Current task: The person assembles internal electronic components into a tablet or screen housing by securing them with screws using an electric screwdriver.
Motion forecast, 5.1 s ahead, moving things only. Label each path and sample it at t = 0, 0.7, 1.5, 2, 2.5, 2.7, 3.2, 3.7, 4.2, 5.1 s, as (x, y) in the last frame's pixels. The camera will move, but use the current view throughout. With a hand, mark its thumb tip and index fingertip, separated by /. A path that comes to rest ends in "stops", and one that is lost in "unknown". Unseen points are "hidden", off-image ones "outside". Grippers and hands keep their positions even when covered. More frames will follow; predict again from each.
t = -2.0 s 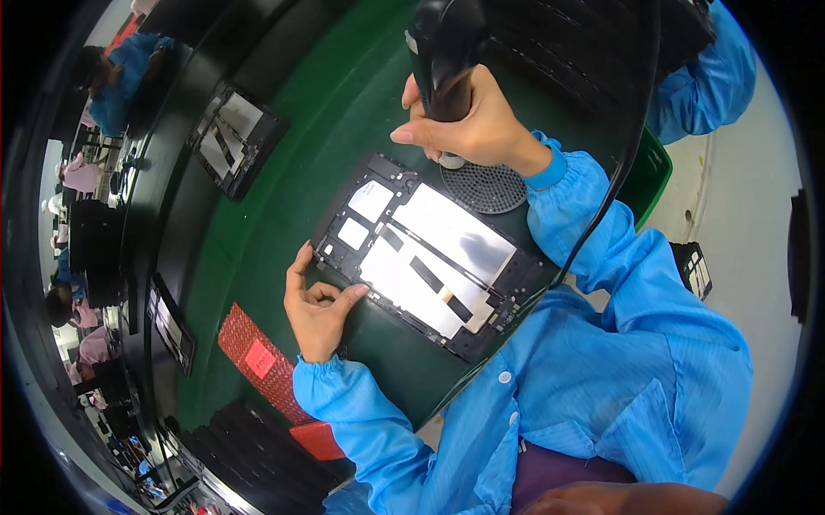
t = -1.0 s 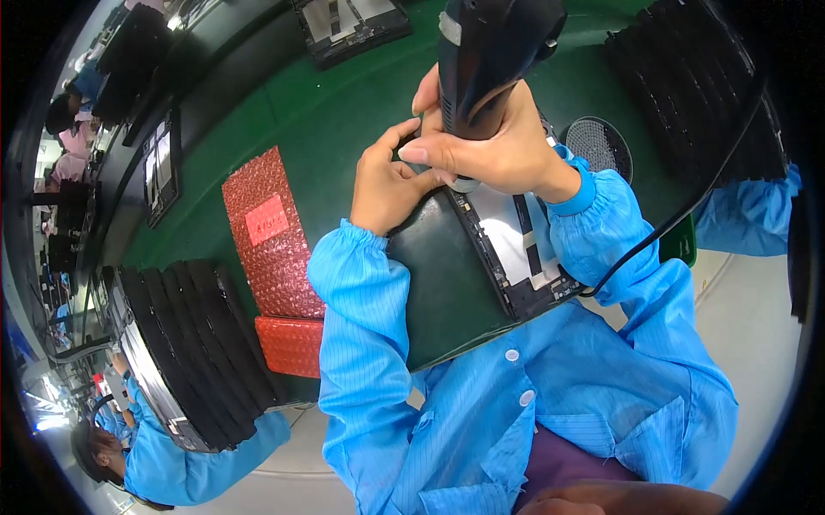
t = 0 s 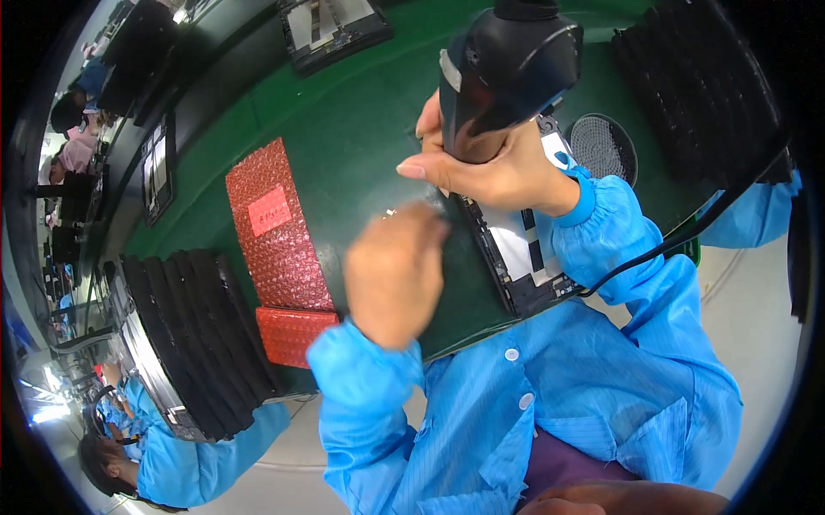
black electric screwdriver: (496, 88) (607, 98) (475, 141) (493, 104) (647, 53) (677, 84) (648, 73) (644, 77) (669, 99) (677, 98)
black tablet housing with silver panels: (516, 225) (474, 86) outside stops
black tablet housing with silver panels: (333, 26) (333, 26) (264, 63) (175, 99) (468, 179) (491, 186) (515, 160) (543, 152) (500, 173) (500, 173)
clear strip of small metal parts: hidden hidden hidden (373, 243) (373, 243) (373, 243) (373, 243) (373, 243) (379, 238) (391, 234)
left hand: (434, 238)/(431, 221) (431, 189)/(446, 158) (255, 110)/(256, 73) (133, 142)/(124, 118) (463, 281)/(474, 241) (504, 300)/(510, 260) (527, 271)/(519, 240) (528, 270)/(520, 241) (402, 269)/(379, 261) (377, 257)/(367, 257)
right hand: (407, 175)/(417, 136) (519, 179)/(521, 103) (490, 235)/(465, 187) (500, 194)/(486, 145) (614, 92)/(612, 49) (634, 81)/(641, 65) (605, 84)/(612, 69) (599, 92)/(608, 78) (640, 97)/(644, 67) (611, 111)/(629, 70)

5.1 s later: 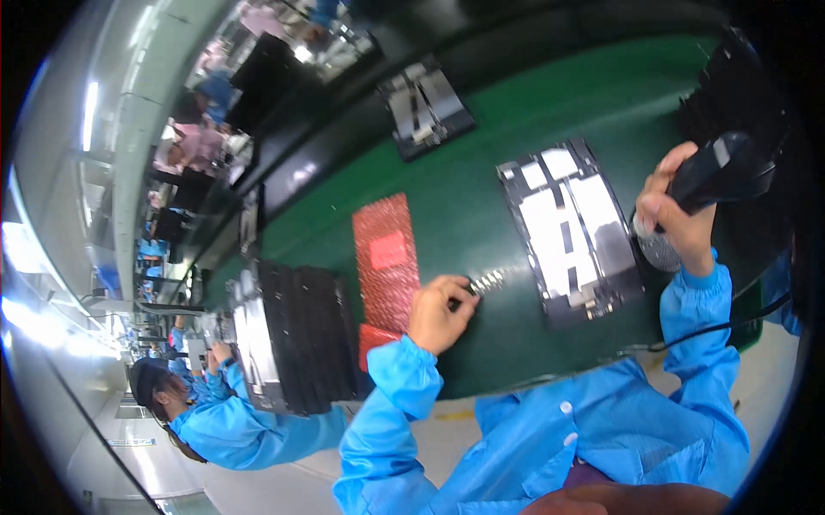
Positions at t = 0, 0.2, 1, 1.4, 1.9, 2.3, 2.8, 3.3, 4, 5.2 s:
black electric screwdriver: (703, 180) (673, 175) (565, 138) (548, 132) (538, 133) (536, 138) (536, 141) (486, 181) (477, 174) (718, 145)
left hand: (472, 298)/(464, 297) (462, 278)/(461, 271) (513, 224)/(512, 222) (516, 222)/(516, 220) (514, 223)/(511, 222) (515, 221)/(513, 220) (518, 222)/(515, 221) (508, 212)/(511, 209) (500, 210)/(503, 210) (511, 228)/(478, 178)
right hand: (647, 198)/(665, 160) (614, 196)/(632, 160) (495, 192)/(506, 153) (489, 190)/(501, 153) (482, 194)/(492, 160) (483, 193)/(493, 161) (483, 194)/(496, 163) (463, 223)/(472, 176) (467, 215)/(470, 173) (678, 155)/(688, 140)

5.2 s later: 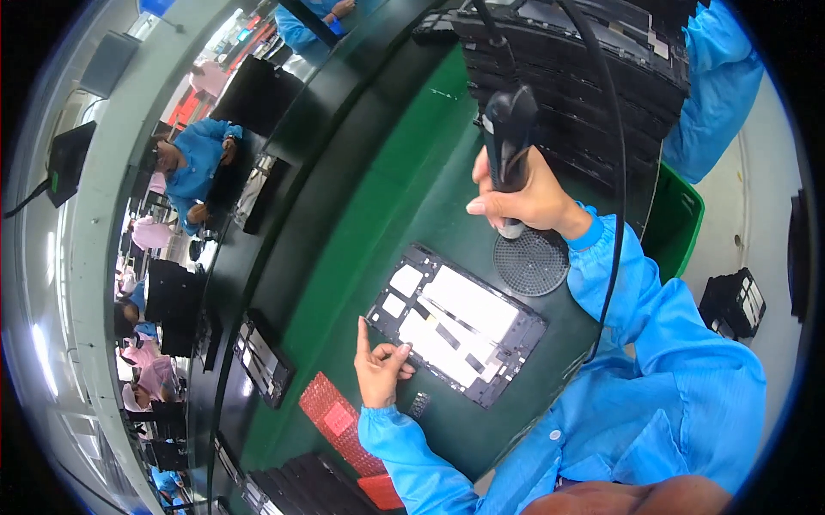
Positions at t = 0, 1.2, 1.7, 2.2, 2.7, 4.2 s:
black electric screwdriver: (509, 152) (460, 164) (460, 209) (358, 310) (360, 304) (449, 255)
black tablet housing with silver panels: (455, 324) (455, 324) (455, 324) (455, 324) (455, 324) (392, 313)
left hand: (405, 348)/(359, 324) (387, 338)/(362, 314) (401, 327)/(376, 308) (404, 326)/(383, 312) (405, 327)/(384, 312) (454, 354)/(439, 341)
right hand: (473, 208)/(478, 179) (435, 217)/(443, 193) (418, 254)/(413, 217) (352, 357)/(342, 330) (354, 352)/(343, 326) (423, 325)/(407, 280)

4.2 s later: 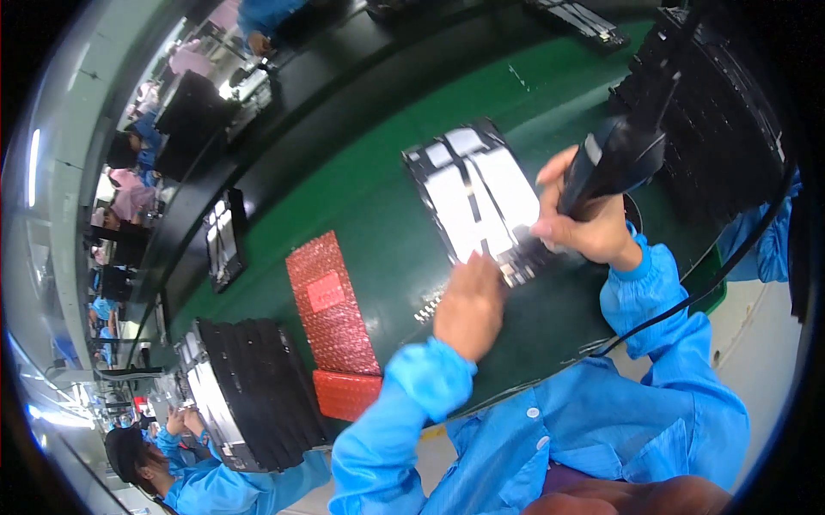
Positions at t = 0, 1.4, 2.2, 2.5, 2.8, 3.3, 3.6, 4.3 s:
black electric screwdriver: (603, 170) (569, 189) (651, 124) (645, 129) (636, 125) (621, 130) (660, 143) (671, 155)
black tablet housing with silver panels: (477, 203) (331, 147) stops
black tablet housing with silver panels: (210, 397) (220, 397) (461, 277) (509, 270) (522, 266) stops
left hand: (497, 285)/(492, 263) (210, 402)/(216, 409) (416, 305)/(402, 282) (480, 300)/(465, 283) (471, 304)/(480, 290) (473, 311)/(466, 299) (420, 332)/(415, 324) (421, 318)/(410, 317)
right hand: (531, 227)/(540, 170) (536, 219)/(530, 178) (600, 141)/(609, 117) (606, 138)/(616, 119) (593, 146)/(606, 126) (583, 151)/(595, 129) (622, 143)/(638, 118) (632, 162)/(641, 132)

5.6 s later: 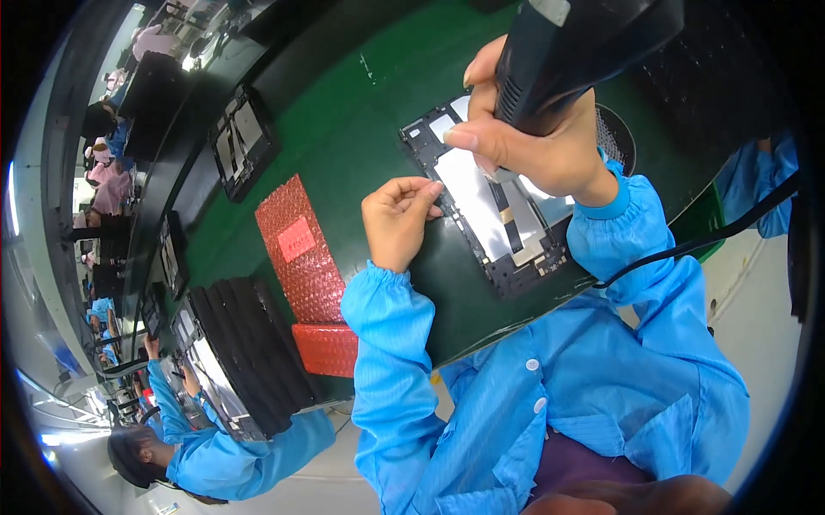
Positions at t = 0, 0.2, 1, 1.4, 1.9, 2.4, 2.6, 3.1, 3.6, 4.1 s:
black electric screwdriver: (554, 75) (549, 62) (422, 82) (420, 73) (382, 134) (630, 45) (605, 40) (600, 34) (570, 52) (441, 87)
left hand: (433, 184)/(431, 184) (437, 180)/(433, 180) (436, 184)/(428, 177) (434, 177)/(428, 171) (424, 169)/(413, 144) (437, 202)/(396, 145) (435, 207)/(392, 149) (437, 204)/(394, 145) (450, 190)/(414, 142) (448, 185)/(420, 143)
right hand: (459, 134)/(466, 72) (451, 134)/(457, 72) (376, 161)/(380, 116) (373, 156)/(378, 115) (367, 197)/(360, 142) (579, 50)/(590, 27) (559, 56)/(571, 37) (556, 53)/(569, 37) (486, 96)/(495, 33) (393, 158)/(391, 109)

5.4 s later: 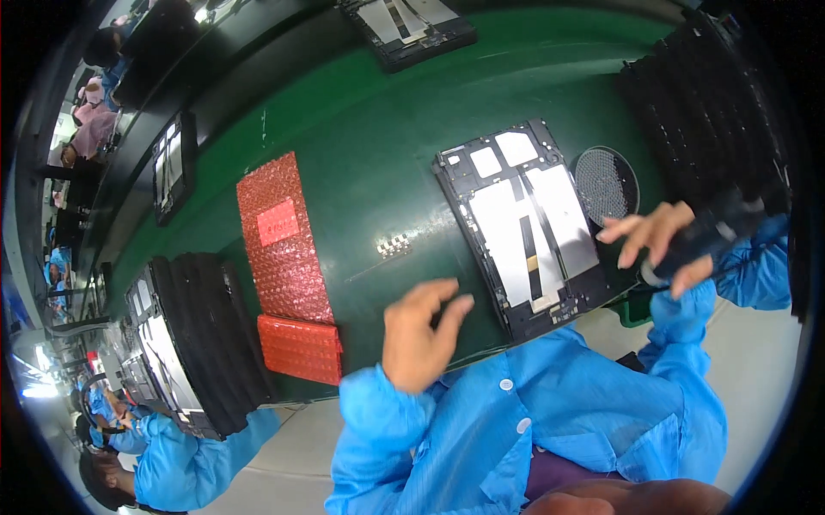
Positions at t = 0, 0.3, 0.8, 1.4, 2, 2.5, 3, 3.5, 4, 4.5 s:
black electric screwdriver: (703, 239) (687, 267) (599, 179) (567, 160) (612, 131) (658, 118) (637, 125) (630, 140) (678, 105) (634, 83)
black tablet housing with silver panels: (522, 229) (506, 231) (292, 117) (255, 87) stops
black tablet housing with silver panels: (406, 26) (406, 26) (406, 26) (381, 22) (415, 78) (480, 206) stops
clear strip of small metal parts: (393, 246) (393, 246) (393, 246) (393, 246) (393, 246) (393, 246) (407, 264) (388, 260) stops
left hand: (462, 299)/(453, 282) (492, 330)/(456, 293) (237, 180)/(234, 160) (352, 99)/(356, 61) (379, 137)/(385, 91) (462, 291)/(452, 270) (396, 272)/(385, 263) (387, 275)/(373, 273) (407, 211)/(402, 217) (452, 201)/(446, 204)
right hand: (675, 297)/(656, 263) (653, 329)/(630, 318) (578, 286)/(544, 237) (547, 246)/(509, 180) (576, 178)/(575, 138) (617, 142)/(600, 101) (592, 168)/(587, 81) (577, 179)/(577, 111) (639, 105)/(645, 82) (591, 96)/(602, 83)

